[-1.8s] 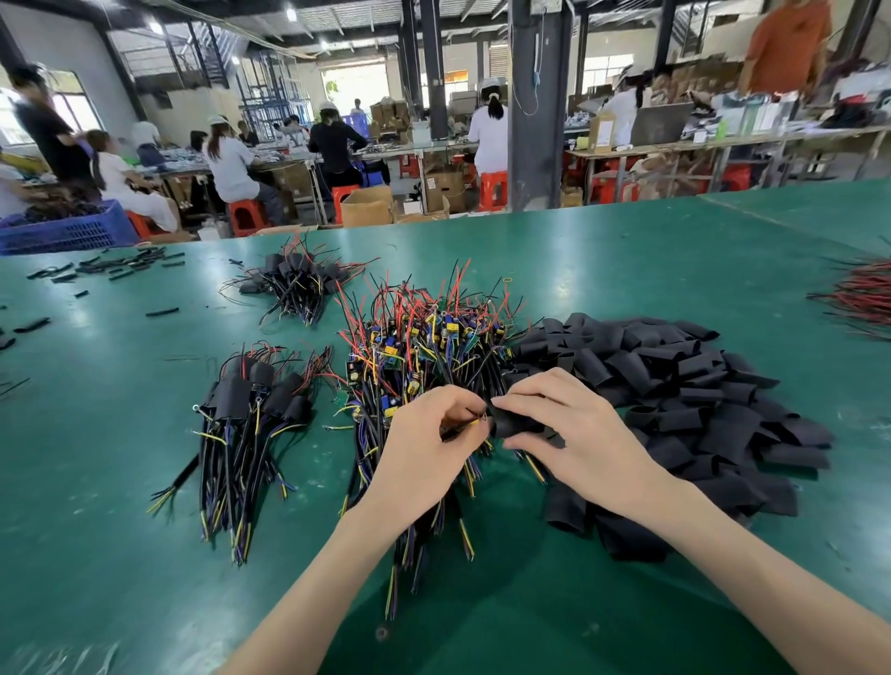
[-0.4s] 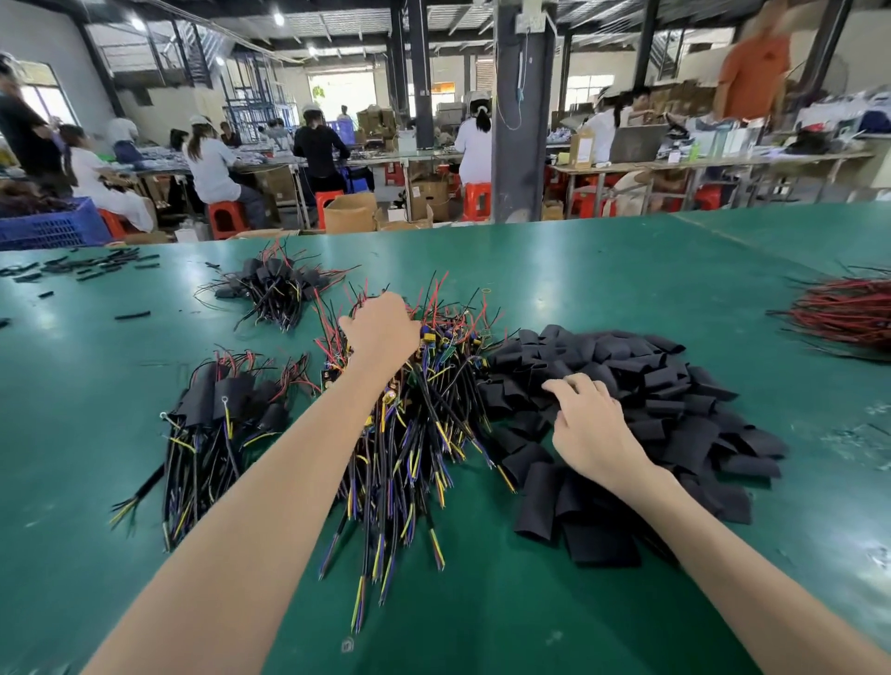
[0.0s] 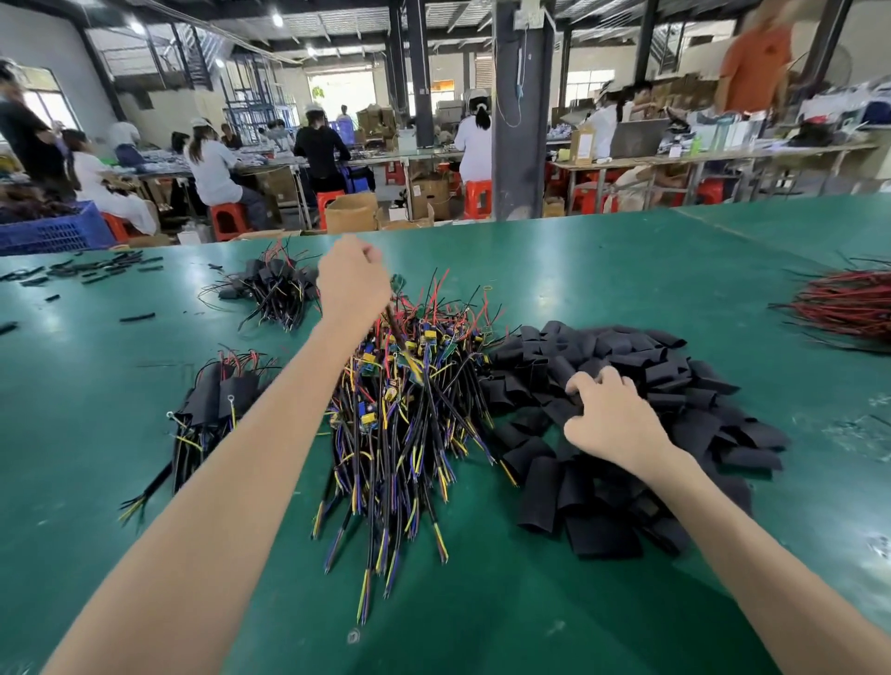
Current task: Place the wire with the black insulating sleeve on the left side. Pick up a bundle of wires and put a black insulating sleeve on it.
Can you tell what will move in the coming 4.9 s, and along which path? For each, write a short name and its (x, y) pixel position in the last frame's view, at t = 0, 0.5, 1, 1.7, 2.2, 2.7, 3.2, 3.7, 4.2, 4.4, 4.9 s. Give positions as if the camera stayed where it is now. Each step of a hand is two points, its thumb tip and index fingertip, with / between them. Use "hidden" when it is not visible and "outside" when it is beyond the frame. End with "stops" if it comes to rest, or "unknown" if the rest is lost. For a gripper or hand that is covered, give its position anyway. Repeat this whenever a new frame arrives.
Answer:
wire bundle with small circuit board: (386, 299) (336, 363) (343, 379) (387, 393) (392, 397) (391, 398) (393, 396) (451, 418) (456, 420) (457, 421) (463, 423)
black insulating sleeve: (582, 394) (557, 400) (556, 399) (546, 378) (546, 379) (545, 375) (541, 379) (490, 414) (491, 418) stops
left hand: (364, 253)/(374, 264) (371, 348)/(373, 338) (372, 358)/(368, 340) (396, 396)/(416, 378) (401, 399)/(422, 385) (396, 404)/(417, 386) (395, 403)/(415, 378) (458, 431)/(470, 369) (454, 431)/(469, 385) (459, 433)/(468, 386) (458, 433)/(461, 381)
right hand: (578, 421)/(572, 390) (545, 400)/(529, 390) (546, 406)/(545, 394) (529, 388)/(525, 364) (528, 389)/(523, 364) (532, 386)/(522, 356) (528, 391)/(520, 363) (483, 435)/(480, 398) (482, 430)/(474, 396) (476, 438)/(469, 404) (488, 452)/(481, 421)

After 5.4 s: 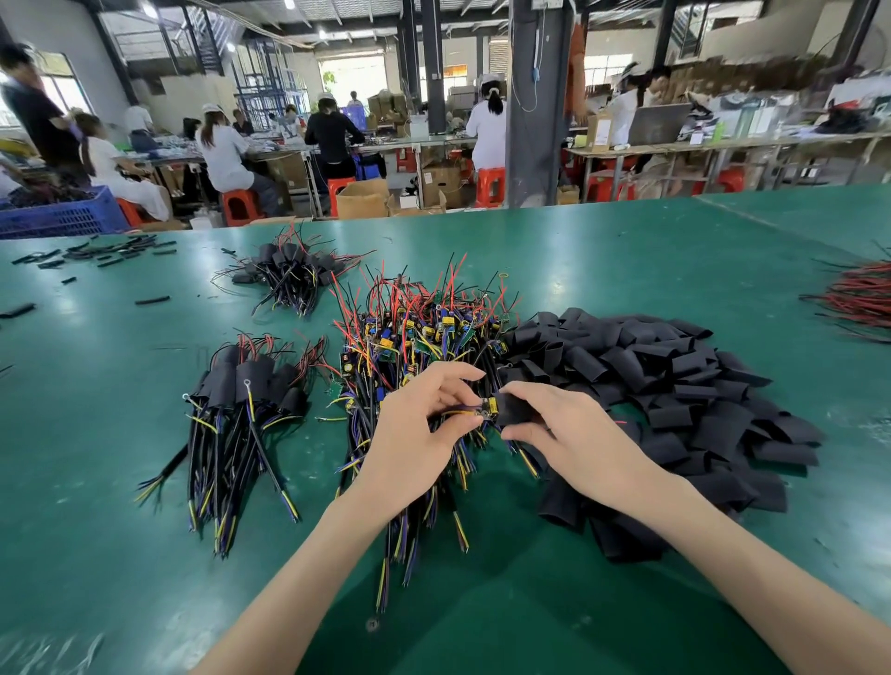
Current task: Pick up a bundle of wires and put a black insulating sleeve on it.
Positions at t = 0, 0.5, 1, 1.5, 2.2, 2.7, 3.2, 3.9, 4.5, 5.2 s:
wire bundle with small circuit board: (484, 408) (484, 412) (489, 413) (488, 417) (487, 416) (487, 411) (487, 418) (472, 418) (470, 420) (267, 330)
black insulating sleeve: (515, 409) (517, 415) (518, 416) (515, 420) (519, 424) (522, 422) (522, 423) (502, 414) (498, 420) (293, 291)
left hand: (475, 419)/(485, 374) (477, 421)/(489, 380) (480, 423)/(492, 384) (483, 424)/(493, 383) (477, 418)/(482, 418) (475, 410)/(476, 417) (483, 417)/(484, 423) (473, 407)/(477, 430) (467, 414)/(469, 442) (263, 325)/(260, 292)
right hand: (499, 425)/(498, 385) (496, 427)/(499, 394) (492, 431)/(489, 393) (492, 433)/(488, 393) (491, 435)/(478, 404) (501, 427)/(510, 449) (498, 421)/(480, 402) (491, 440)/(487, 398) (490, 435)/(477, 394) (535, 405)/(554, 329)

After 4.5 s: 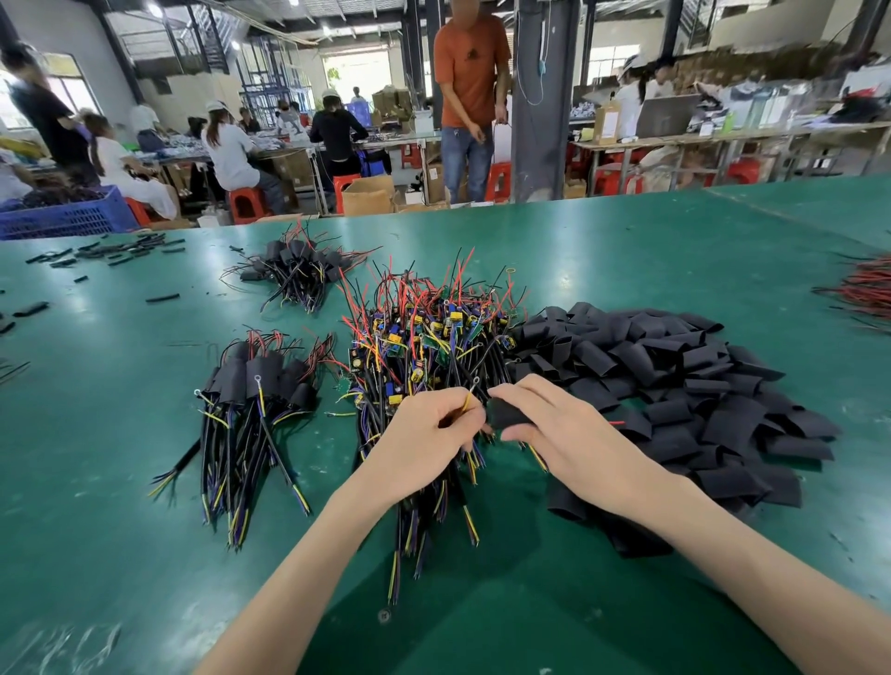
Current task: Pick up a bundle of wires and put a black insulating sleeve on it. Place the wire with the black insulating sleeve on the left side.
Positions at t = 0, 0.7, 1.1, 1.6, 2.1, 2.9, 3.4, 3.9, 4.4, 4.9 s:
wire bundle with small circuit board: (480, 413) (279, 325) (253, 409) (260, 425) stops
black insulating sleeve: (508, 413) (303, 286) (268, 361) hidden hidden hidden hidden hidden hidden hidden
wire bundle with small circuit board: hidden hidden hidden (429, 317) (421, 167) (406, 380) (405, 385) (408, 387) (416, 393) (473, 411)
black insulating sleeve: hidden hidden hidden hidden (569, 446) (543, 430) (539, 461) (565, 382) (566, 371) (554, 405)
left hand: (477, 408)/(479, 435) (274, 320)/(271, 287) (298, 383)/(284, 368) (472, 302)/(443, 306) (418, 145)/(427, 137) (423, 373)/(430, 388) (420, 377)/(427, 395) (421, 380)/(429, 398) (434, 391)/(438, 401) (502, 414)/(484, 360)
right hand: (500, 429)/(487, 388) (545, 399)/(563, 323) (588, 402)/(590, 361) (602, 379)/(585, 358) (575, 488)/(525, 460) (527, 444)/(517, 418) (514, 476)/(493, 432) (541, 390)/(540, 365) (543, 384)/(541, 352) (525, 404)/(528, 404)

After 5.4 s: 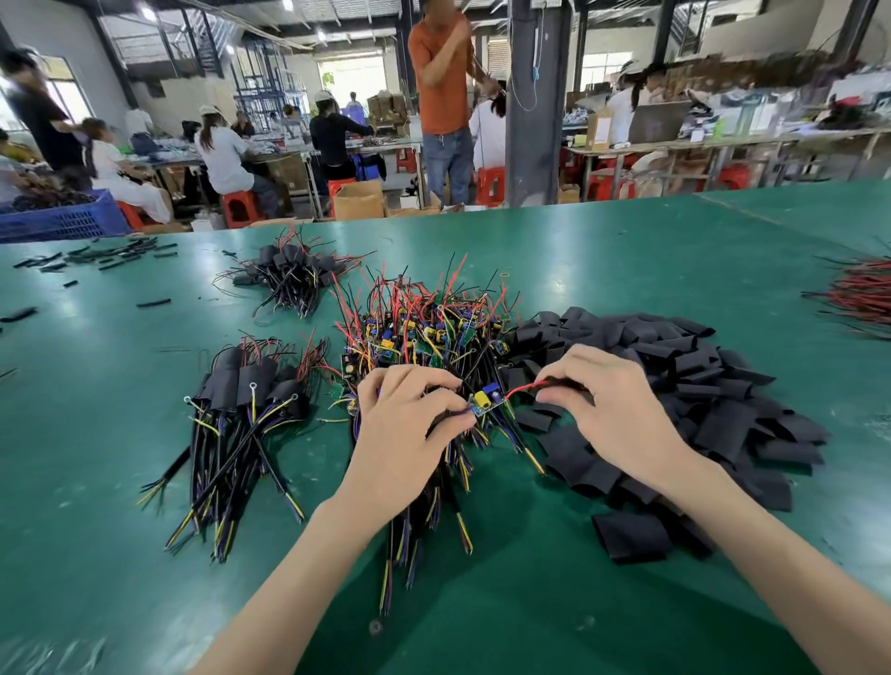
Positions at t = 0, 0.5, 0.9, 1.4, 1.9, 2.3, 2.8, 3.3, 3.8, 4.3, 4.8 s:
wire bundle with small circuit board: (480, 402) (486, 413) (487, 413) (489, 418) (487, 428) (482, 432) (324, 365) (267, 410) hidden hidden hidden
black insulating sleeve: (560, 390) (533, 410) (533, 414) (531, 417) (519, 428) (513, 434) (351, 316) (278, 358) hidden hidden hidden
wire bundle with small circuit board: hidden hidden hidden hidden hidden hidden hidden (478, 395) (421, 347) (381, 357) (293, 332)
left hand: (472, 412)/(464, 414) (483, 416)/(470, 419) (480, 414)/(469, 416) (482, 416)/(469, 422) (487, 425)/(475, 429) (485, 423)/(470, 435) (339, 337)/(335, 357) (306, 364)/(306, 365) (395, 328)/(415, 347) (377, 318)/(391, 330) (285, 278)/(301, 260)
right hand: (537, 392)/(535, 387) (513, 431)/(504, 391) (517, 433)/(498, 390) (513, 435)/(499, 391) (501, 452)/(487, 409) (495, 453)/(479, 411) (535, 391)/(549, 325) (492, 427)/(480, 404) (487, 463)/(478, 445) (500, 417)/(493, 412) (572, 378)/(589, 367)

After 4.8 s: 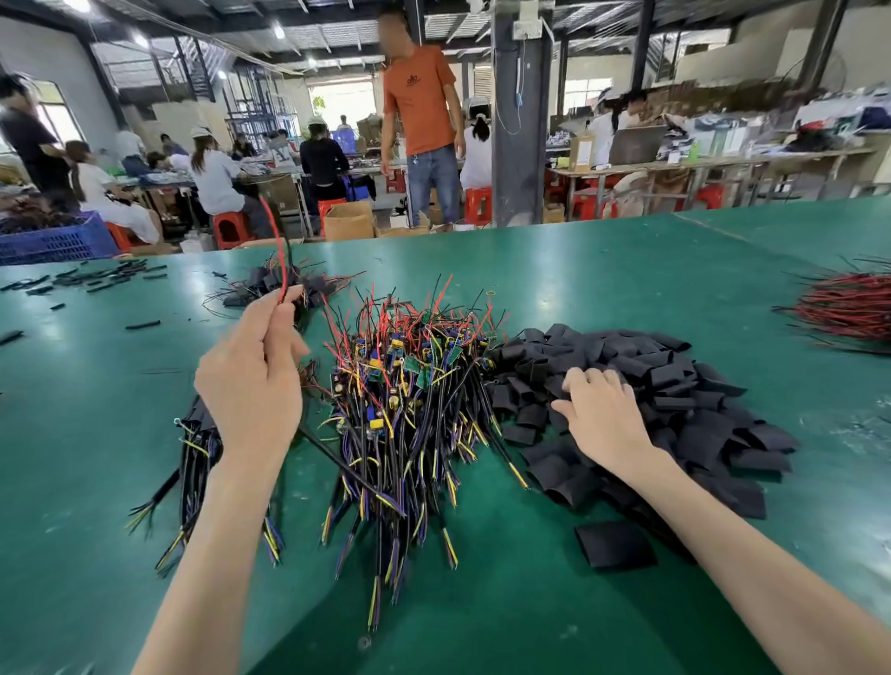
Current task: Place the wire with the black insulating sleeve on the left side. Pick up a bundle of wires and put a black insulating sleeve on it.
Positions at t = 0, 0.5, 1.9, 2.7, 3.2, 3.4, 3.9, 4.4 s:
wire bundle with small circuit board: (283, 355) (392, 392) (480, 387) (458, 419) (457, 420) (460, 421) (460, 429) (456, 431)
black insulating sleeve: (574, 391) (548, 378) (572, 358) (528, 413) (496, 422) (497, 425) (494, 427) (490, 429)
left hand: (275, 304)/(291, 286) (387, 407)/(425, 379) (463, 420)/(440, 374) (451, 409)/(443, 438) (449, 406)/(434, 442) (450, 407)/(437, 439) (457, 414)/(447, 447) (452, 426)/(450, 438)
right hand: (555, 394)/(572, 383) (546, 390)/(539, 351) (561, 360)/(549, 346) (529, 420)/(506, 382) (493, 438)/(478, 387) (494, 440)/(479, 400) (492, 444)/(471, 401) (490, 448)/(469, 403)

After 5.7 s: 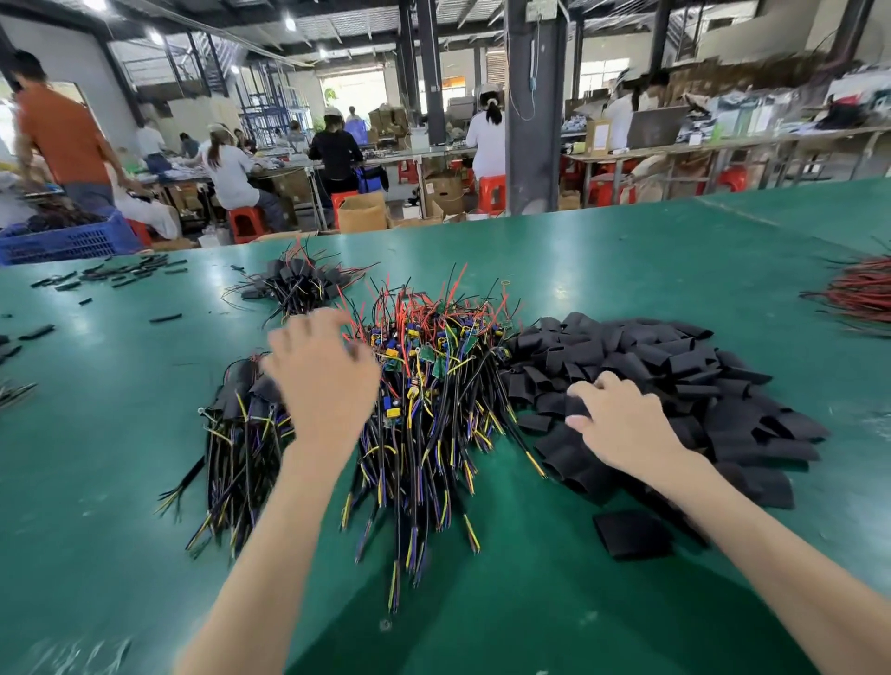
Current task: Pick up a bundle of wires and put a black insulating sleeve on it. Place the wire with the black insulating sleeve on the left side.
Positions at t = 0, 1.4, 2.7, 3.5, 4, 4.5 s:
wire bundle with small circuit board: hidden (390, 237) (412, 393) (419, 395) (424, 407) (466, 413)
black insulating sleeve: hidden (562, 456) (549, 405) (553, 393) (561, 378) (519, 415)
left hand: (350, 345)/(338, 317) (396, 236)/(399, 234) (429, 387)/(427, 387) (436, 392)/(440, 393) (433, 410)/(440, 413) (465, 426)/(482, 370)
right hand: (567, 409)/(567, 383) (544, 476)/(524, 448) (530, 420)/(536, 389) (534, 412)/(539, 381) (542, 395)/(544, 362) (512, 437)/(506, 401)

